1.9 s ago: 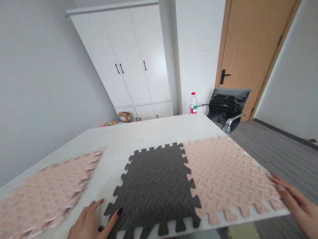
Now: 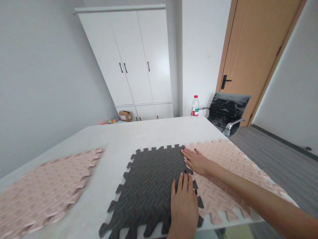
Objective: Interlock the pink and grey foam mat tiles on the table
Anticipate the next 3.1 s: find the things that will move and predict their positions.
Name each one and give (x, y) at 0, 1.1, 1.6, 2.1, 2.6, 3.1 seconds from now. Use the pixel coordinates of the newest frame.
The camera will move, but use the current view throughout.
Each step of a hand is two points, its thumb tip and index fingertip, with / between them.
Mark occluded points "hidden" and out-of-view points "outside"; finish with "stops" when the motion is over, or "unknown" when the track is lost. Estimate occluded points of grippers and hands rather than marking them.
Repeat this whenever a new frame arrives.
pink foam mat tile: (52, 186) (52, 186) (92, 149) (126, 117) (210, 132) (201, 130)
left hand: (192, 190)/(192, 176) (83, 210)/(76, 201) unknown
right hand: (185, 161)/(181, 152) (185, 158)/(182, 148) (187, 157)/(183, 146) (215, 130)/(206, 130) (232, 130)/(229, 128) (218, 131)/(220, 128)

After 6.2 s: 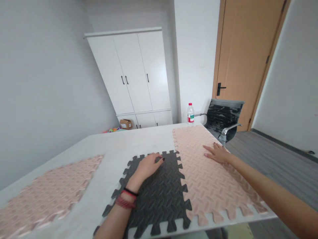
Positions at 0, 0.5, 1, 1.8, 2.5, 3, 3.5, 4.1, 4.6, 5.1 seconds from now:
pink foam mat tile: (55, 189) (74, 164) (88, 144) (157, 141) (154, 139) (153, 143) (153, 143) stops
right hand: (205, 154)/(205, 146) (205, 154)/(207, 145) (195, 143)/(194, 143) (176, 145)/(177, 147) (173, 142)/(173, 141) (174, 149)/(173, 148) (175, 149)/(175, 147) (172, 151)/(171, 144) (172, 150)/(171, 147) (168, 150)/(171, 147)

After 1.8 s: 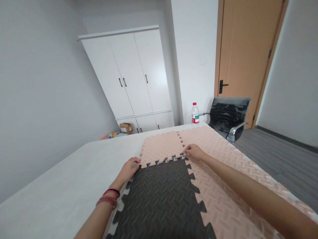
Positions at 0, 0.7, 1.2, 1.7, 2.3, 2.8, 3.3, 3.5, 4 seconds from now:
left hand: (140, 164)/(140, 164) (133, 160)/(133, 159) (135, 169)/(134, 168) (136, 170)/(135, 170) (139, 169)/(136, 171) (142, 165)/(141, 162) (148, 165)/(149, 159) (154, 164)/(151, 156) (162, 162)/(152, 155)
right hand: (184, 151)/(186, 153) (182, 149)/(182, 147) (183, 156)/(182, 156) (184, 156)/(184, 154) (181, 158)/(178, 150) (181, 158)/(179, 154) (176, 158)/(179, 153) (173, 159)/(178, 152) (178, 158)/(179, 153)

